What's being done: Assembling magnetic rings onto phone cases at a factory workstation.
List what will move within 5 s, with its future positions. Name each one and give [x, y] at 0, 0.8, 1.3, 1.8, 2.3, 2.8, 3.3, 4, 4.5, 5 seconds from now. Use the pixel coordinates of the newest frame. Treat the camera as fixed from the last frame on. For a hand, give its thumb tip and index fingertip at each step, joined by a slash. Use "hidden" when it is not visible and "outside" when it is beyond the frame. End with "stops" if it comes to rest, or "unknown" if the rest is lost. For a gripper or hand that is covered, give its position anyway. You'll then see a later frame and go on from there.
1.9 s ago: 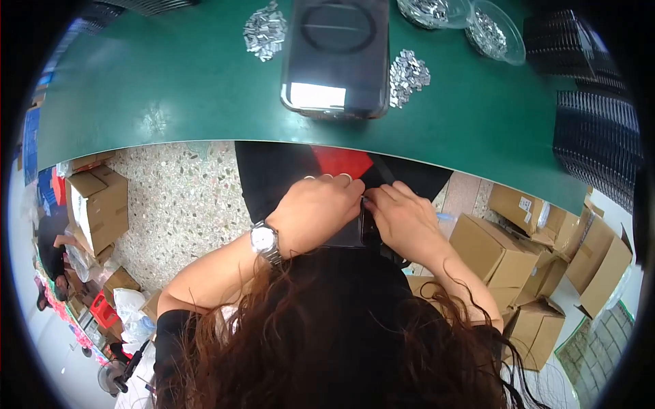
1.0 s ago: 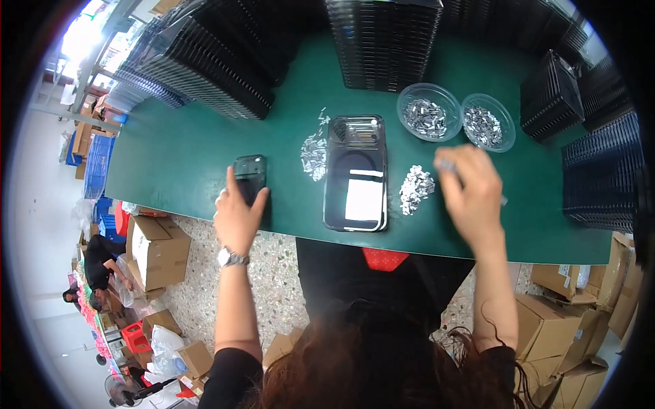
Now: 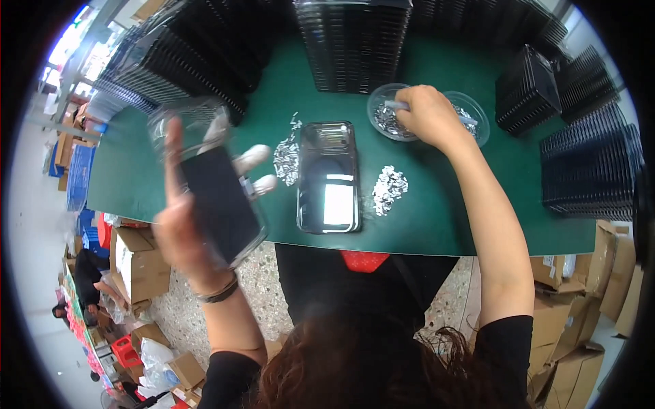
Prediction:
clear dark phone case with magnetic ring: [210, 184] [336, 296] [362, 297] [363, 303] [368, 309] [363, 300] [361, 300] [359, 305] stops
light blue pen-like tool: [420, 109] [427, 98] [400, 266] [392, 273] [437, 292] [422, 247] [416, 234] [404, 281] [433, 286] [430, 288]
left hand: [187, 191]/[187, 117] [326, 280]/[328, 272] [361, 271]/[362, 266] [367, 282]/[365, 275] [368, 289]/[365, 283] [367, 280]/[364, 275] [365, 279]/[364, 274] [364, 280]/[362, 278] [367, 287]/[361, 281] [363, 289]/[362, 280]
right hand: [406, 112]/[403, 103] [415, 113]/[418, 111] [391, 270]/[390, 264] [383, 278]/[382, 268] [383, 293]/[383, 282] [395, 242]/[385, 223] [403, 235]/[402, 228] [385, 284]/[380, 276] [380, 289]/[381, 277] [376, 287]/[376, 278]

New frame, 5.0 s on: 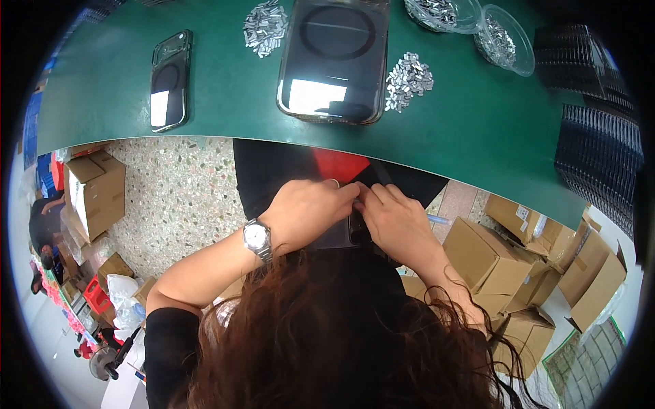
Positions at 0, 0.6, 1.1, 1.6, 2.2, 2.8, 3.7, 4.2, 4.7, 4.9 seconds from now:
clear dark phone case with magnetic ring: [338, 231] [335, 230] [342, 225] [223, 175] [171, 74] [159, 88] [169, 84] stops
clear dark phone case with magnetic ring: [335, 49] [335, 49] [335, 49] [335, 49] [335, 49] [335, 49] [335, 49] outside [310, 224] [330, 223]
light blue pen-like tool: [432, 218] [429, 220] [405, 203] [367, 177] [432, 167] [497, 38] [477, 13] [544, 101] [393, 202] [377, 200]
left hand: [348, 206]/[346, 194] [345, 206]/[347, 191] [338, 198]/[341, 184] [227, 205]/[221, 152] [191, 77]/[147, 51] [180, 91]/[138, 64] [291, 8]/outside unknown
right hand: [365, 206]/[364, 194] [361, 204]/[364, 198] [357, 195]/[357, 191] [328, 170]/[327, 141] [428, 159]/[429, 145] [458, 8]/outside outside [519, 79]/[514, 57] [372, 201]/[374, 198] [367, 203]/[366, 195]

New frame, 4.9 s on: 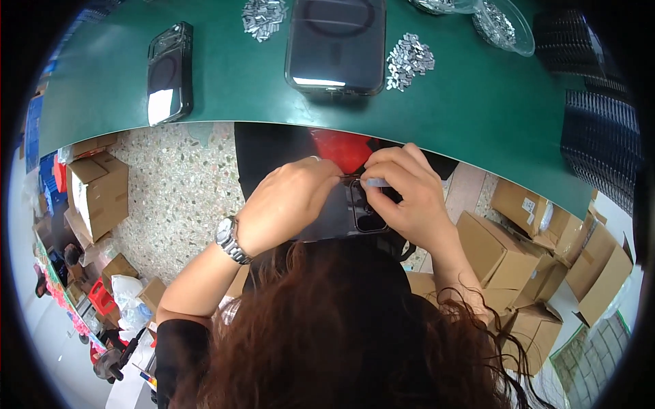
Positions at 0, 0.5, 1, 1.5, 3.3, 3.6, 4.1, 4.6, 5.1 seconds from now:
clear dark phone case with magnetic ring: [336, 210] [351, 214] [353, 213] [358, 218] [346, 211] [346, 212] [281, 201] [148, 70] [166, 79]
light blue pen-like tool: [384, 183] [402, 189] [443, 204] [452, 205] [383, 186] [439, 198] [375, 177] [408, 144] [453, 121]
left hand: [333, 179]/[333, 176] [355, 182]/[356, 176] [352, 184]/[355, 176] [350, 188]/[350, 183] [354, 183]/[349, 175] [358, 185]/[353, 175] [298, 200]/[309, 181] [178, 69]/[125, 47] [191, 91]/[143, 65]
right hand: [373, 187]/[373, 178] [378, 194]/[375, 182] [376, 189]/[377, 174] [375, 190]/[376, 178] [374, 184]/[368, 175] [373, 189]/[376, 175] [325, 183]/[322, 160] [397, 142]/[397, 119] [441, 117]/[444, 106]

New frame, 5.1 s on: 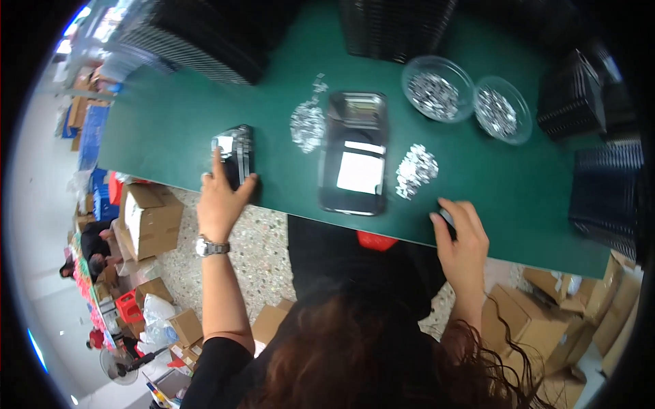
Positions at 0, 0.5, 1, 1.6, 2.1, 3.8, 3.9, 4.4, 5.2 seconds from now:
clear dark phone case with magnetic ring: [232, 162] [237, 137] [236, 135] [237, 147] stops
clear dark phone case with magnetic ring: [354, 153] [354, 153] [354, 153] [354, 153] [231, 161] [367, 283] [366, 284] [377, 284] [373, 292]
light blue pen-like tool: [448, 218] [440, 214] [443, 215] [464, 200] [470, 236] [444, 288] [441, 289] [487, 99] [467, 234]
left hand: [253, 177]/[213, 145] [255, 150]/[215, 119] [255, 144]/[212, 117] [358, 148]/[310, 64] [221, 146]/[230, 93] [378, 265]/[375, 260] [378, 264]/[375, 260] [374, 261]/[372, 259] [378, 268]/[376, 264]
right hand: [439, 216]/[442, 206] [412, 200]/[417, 198] [421, 195]/[424, 195] [442, 196]/[447, 193] [447, 220]/[449, 219] [393, 271]/[394, 261] [393, 271]/[393, 261] [451, 91]/[454, 82] [431, 240]/[436, 236]

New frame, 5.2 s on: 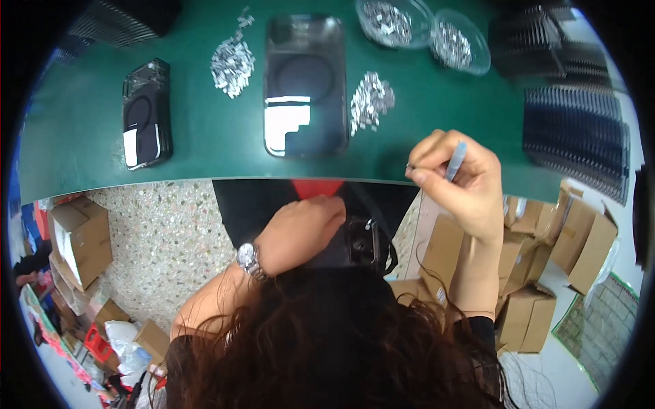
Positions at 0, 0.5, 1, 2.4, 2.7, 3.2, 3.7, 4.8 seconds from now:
clear dark phone case with magnetic ring: [336, 247] [333, 249] [331, 245] [323, 257] [326, 251] [275, 249] [133, 108] hidden
clear dark phone case with magnetic ring: [305, 86] [305, 86] [305, 86] [305, 86] [305, 86] [305, 86] [305, 86] [167, 99]
light blue pen-like tool: [454, 164] [368, 223] [358, 208] [403, 231] [409, 222] [350, 215] [364, 207] [401, 140]
left hand: [338, 220]/[334, 216] [339, 223]/[336, 218] [336, 219]/[331, 215] [331, 228]/[328, 218] [331, 223]/[326, 217] [279, 239]/[290, 227] [150, 97]/[100, 86] [127, 57]/[150, 10]
right hand: [412, 175]/[420, 170] [362, 225]/[361, 218] [352, 217]/[348, 203] [343, 230]/[341, 218] [349, 225]/[349, 219] [305, 228]/[299, 208] [321, 216]/[317, 194] [388, 137]/[389, 130]

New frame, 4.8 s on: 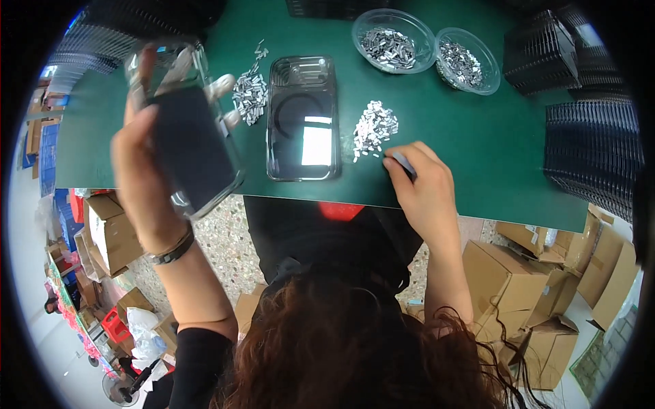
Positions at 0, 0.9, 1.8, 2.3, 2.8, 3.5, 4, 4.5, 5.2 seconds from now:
clear dark phone case with magnetic ring: [186, 131] [306, 249] [331, 265] [332, 264] [338, 259] [325, 261] [337, 273] [342, 269] [285, 264]
light blue pen-like tool: [406, 166] [403, 164] [342, 236] [404, 245] [304, 207] [267, 88] [367, 245] [380, 246] [342, 237]
left hand: [145, 108]/[164, 55] [281, 229]/[283, 224] [321, 241]/[316, 237] [326, 238]/[316, 235] [315, 236]/[312, 234] [296, 236]/[294, 235] [320, 247]/[320, 246] [334, 249]/[330, 242] [279, 264]/[294, 254]
right hand: [393, 163]/[394, 155] [388, 163]/[393, 158] [336, 239]/[332, 228] [342, 240]/[338, 229] [292, 209]/[274, 191] [255, 111]/[251, 109] [344, 257]/[334, 249] [353, 247]/[352, 234] [302, 250]/[292, 232]

